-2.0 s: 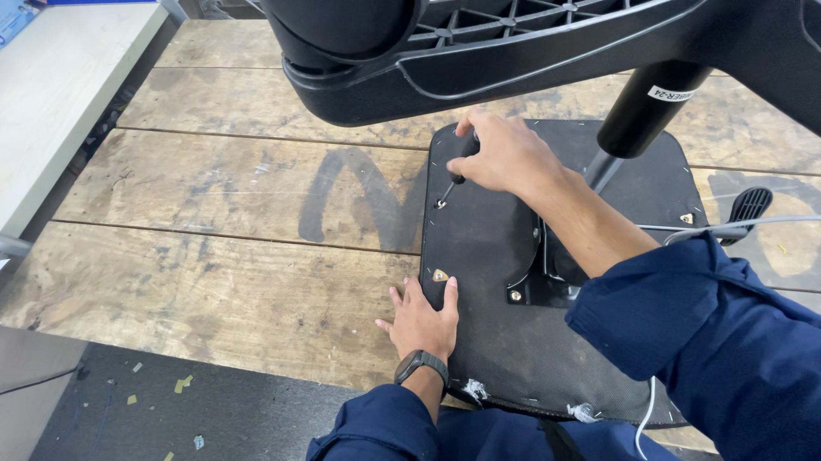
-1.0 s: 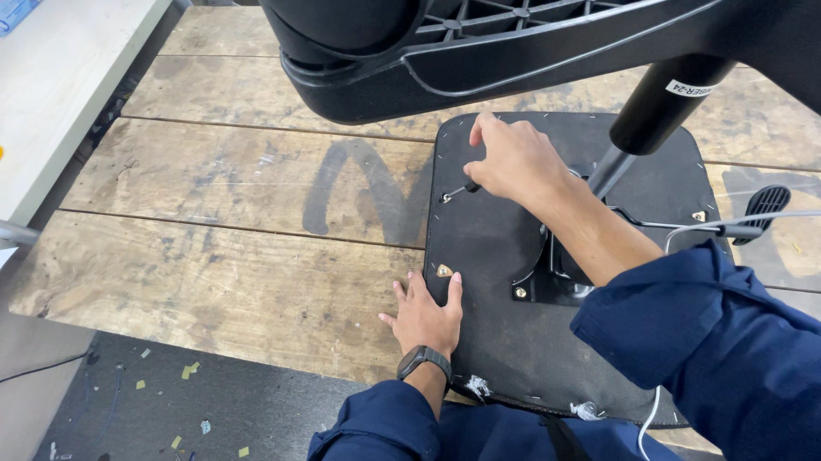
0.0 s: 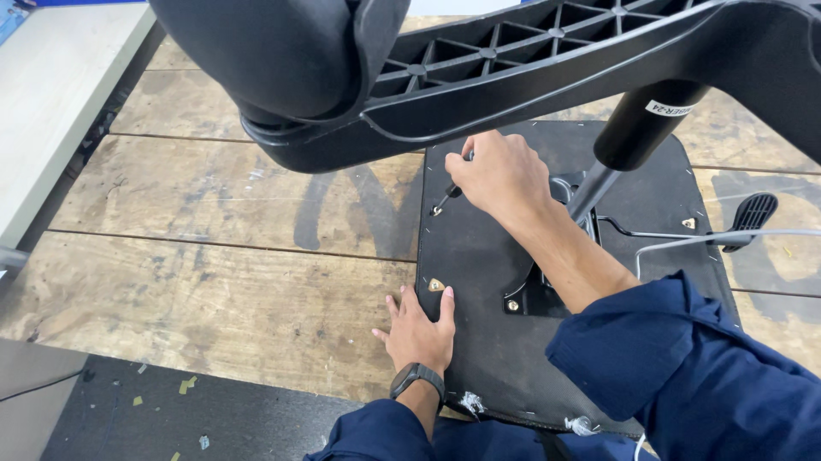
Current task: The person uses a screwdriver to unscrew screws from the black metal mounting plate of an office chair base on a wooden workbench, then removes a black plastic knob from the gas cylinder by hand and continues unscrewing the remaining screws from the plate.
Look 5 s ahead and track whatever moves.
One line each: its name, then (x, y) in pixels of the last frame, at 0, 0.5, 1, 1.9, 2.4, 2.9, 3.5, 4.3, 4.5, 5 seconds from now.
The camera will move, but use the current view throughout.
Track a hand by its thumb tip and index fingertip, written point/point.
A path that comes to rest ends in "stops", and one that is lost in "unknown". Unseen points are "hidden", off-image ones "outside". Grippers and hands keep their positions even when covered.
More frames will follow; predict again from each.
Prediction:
black-handled screwdriver: (455, 188) (452, 187) (455, 182) (455, 192) (454, 194) (455, 188) (458, 185) (458, 185) (449, 165) (437, 171)
right hand: (455, 165)/(467, 174) (445, 178)/(464, 165) (456, 174)/(462, 145) (453, 168)/(464, 172) (450, 170)/(463, 167) (448, 179)/(469, 153) (454, 171)/(463, 141) (458, 174)/(467, 137) (436, 179)/(463, 137) (432, 195)/(447, 135)

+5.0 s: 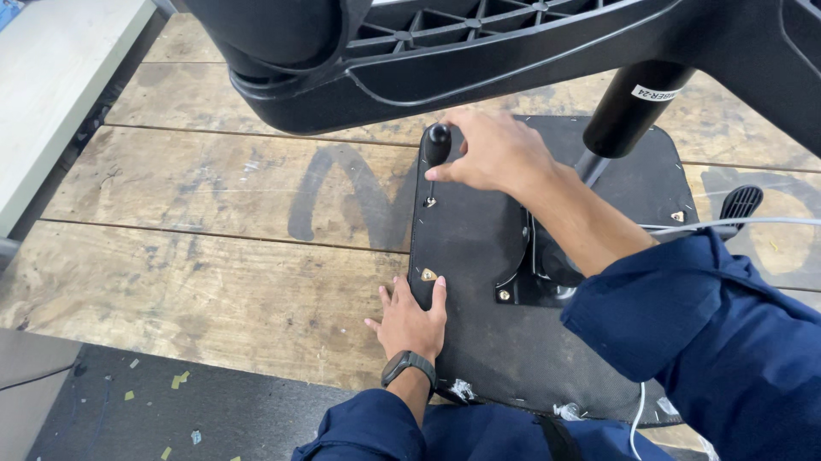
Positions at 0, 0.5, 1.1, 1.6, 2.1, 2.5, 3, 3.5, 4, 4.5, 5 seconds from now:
black-handled screwdriver: (435, 156) (431, 174) (460, 166) (463, 174) (446, 159) (447, 165) (454, 165) (450, 161) stops
right hand: (429, 179)/(445, 122) (400, 198)/(435, 161) (447, 146)/(466, 141) (458, 165)/(471, 146) (428, 159)/(443, 138) (444, 166)/(447, 131) (446, 148)/(453, 120) (447, 143)/(457, 119) (446, 139)/(450, 121) (453, 140)/(454, 121) (445, 147)/(456, 129)

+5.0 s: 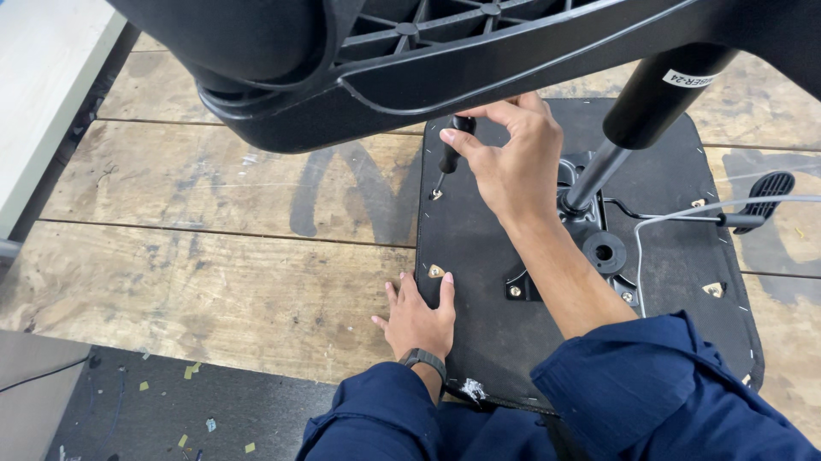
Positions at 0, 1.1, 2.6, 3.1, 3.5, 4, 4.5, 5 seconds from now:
right hand: (448, 137)/(460, 116) (435, 137)/(441, 123) (450, 132)/(454, 117) (442, 136)/(465, 123) (447, 136)/(454, 125) (437, 138)/(450, 125) (432, 144)/(447, 132) (441, 140)/(438, 124)

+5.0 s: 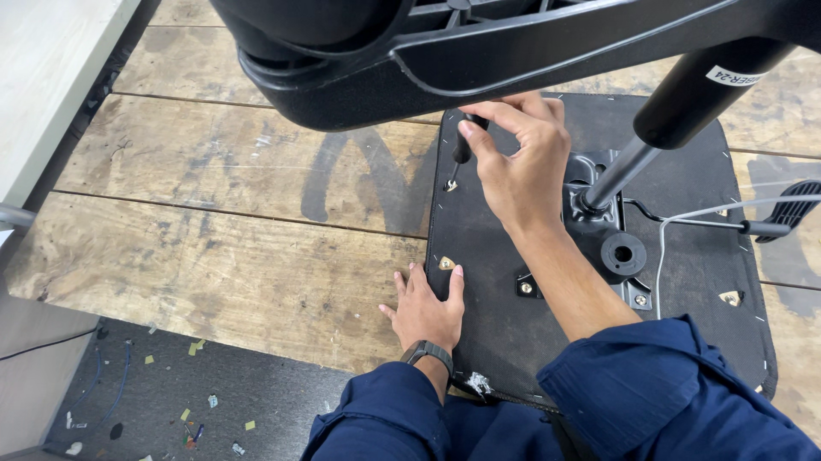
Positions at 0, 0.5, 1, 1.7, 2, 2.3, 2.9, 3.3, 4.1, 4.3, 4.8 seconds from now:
black-handled screwdriver: (463, 146) (471, 148) (470, 145) (474, 142) (472, 144) (470, 144) (477, 149) (477, 149) (491, 156) (510, 145) (626, 185)
right hand: (465, 127)/(464, 111) (464, 126)/(477, 113) (475, 124)/(475, 105) (477, 124)/(478, 101) (474, 125)/(478, 102) (466, 126)/(468, 103) (476, 137)/(485, 96) (472, 138)/(487, 106) (479, 149)/(493, 125) (503, 132)/(520, 104) (631, 170)/(676, 129)

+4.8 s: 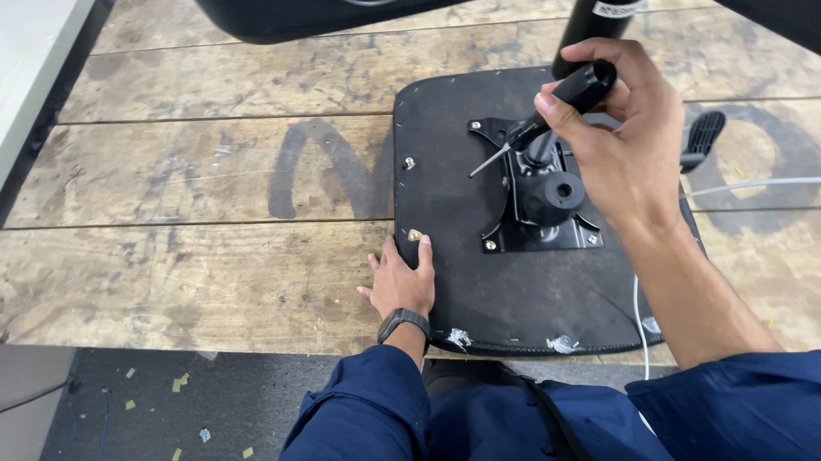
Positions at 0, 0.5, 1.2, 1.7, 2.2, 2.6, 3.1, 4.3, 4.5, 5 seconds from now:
black-handled screwdriver: (545, 115) (677, 175) (707, 206) (691, 208) (684, 210) (686, 205) (677, 193) (668, 190) (664, 186) (666, 180)
left hand: (426, 240)/(387, 237) (419, 237)/(388, 213) (430, 224)/(412, 197) stops
right hand: (546, 101)/(573, 60) (676, 152)/(721, 124) (713, 185)/(752, 171) (694, 195)/(734, 176) (688, 197)/(726, 178) (695, 189)/(732, 169) (682, 174)/(716, 160) (667, 170)/(696, 140) (670, 171)/(690, 138) (668, 159)/(700, 124)

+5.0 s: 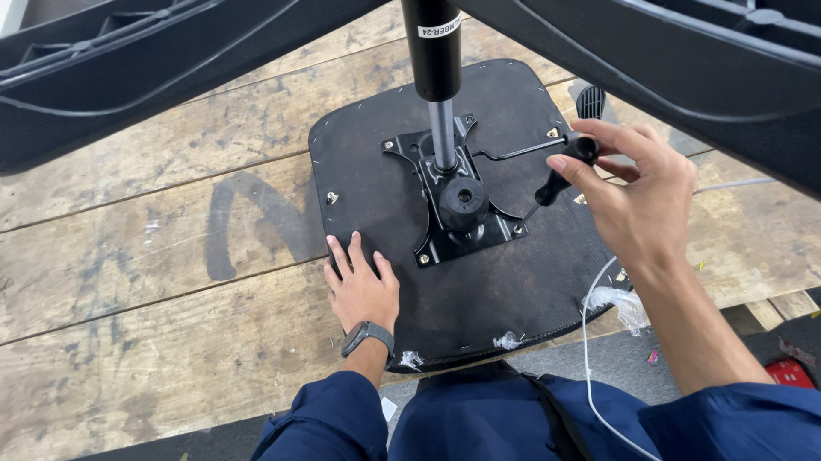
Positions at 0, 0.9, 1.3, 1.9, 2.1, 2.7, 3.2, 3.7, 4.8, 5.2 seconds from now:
black-handled screwdriver: (559, 181) (551, 182) (544, 182) (545, 190) (549, 186) (557, 184) (548, 180) (562, 180) (560, 180) (542, 184)
right hand: (555, 161)/(573, 125) (543, 171)/(560, 136) (544, 176)/(545, 136) (533, 177)/(546, 151) (545, 172)/(557, 147) (558, 164)/(569, 141) (547, 163)/(552, 137) (559, 152)/(588, 134) (564, 157)/(575, 129) (536, 161)/(543, 138)

